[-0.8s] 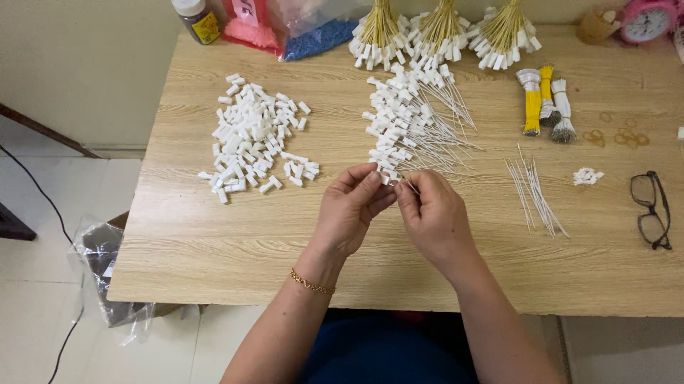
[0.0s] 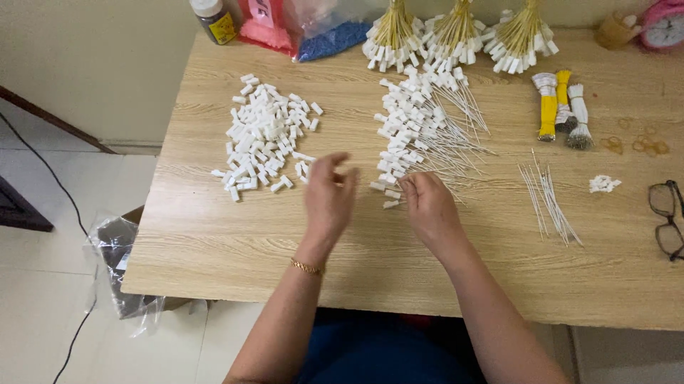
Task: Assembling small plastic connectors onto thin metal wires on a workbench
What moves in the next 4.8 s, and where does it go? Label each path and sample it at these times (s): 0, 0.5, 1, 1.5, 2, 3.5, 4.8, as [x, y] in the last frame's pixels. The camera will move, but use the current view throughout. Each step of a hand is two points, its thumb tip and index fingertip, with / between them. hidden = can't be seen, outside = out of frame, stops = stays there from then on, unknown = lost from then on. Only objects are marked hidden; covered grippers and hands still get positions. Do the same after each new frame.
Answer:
white plastic connector: hidden hidden [379, 174] [386, 179] [389, 180] [391, 188] hidden
thin white wire: hidden hidden [402, 189] [413, 193] [416, 193] hidden hidden
bunch of loose white wires: [547, 201] [547, 201] [547, 201] [547, 201] [547, 201] [547, 201] [526, 179]
left hand: [360, 173]/[349, 159] [316, 171]/[312, 162] [369, 167]/[370, 167] [377, 167]/[382, 176] [378, 168]/[382, 175] [386, 176]/[384, 181] [302, 186]/[299, 174]
right hand: [405, 186]/[404, 188] [417, 180]/[420, 180] [405, 191]/[403, 188] [409, 189]/[410, 191] [409, 187]/[409, 187] [398, 191]/[401, 193] [535, 191]/[540, 197]

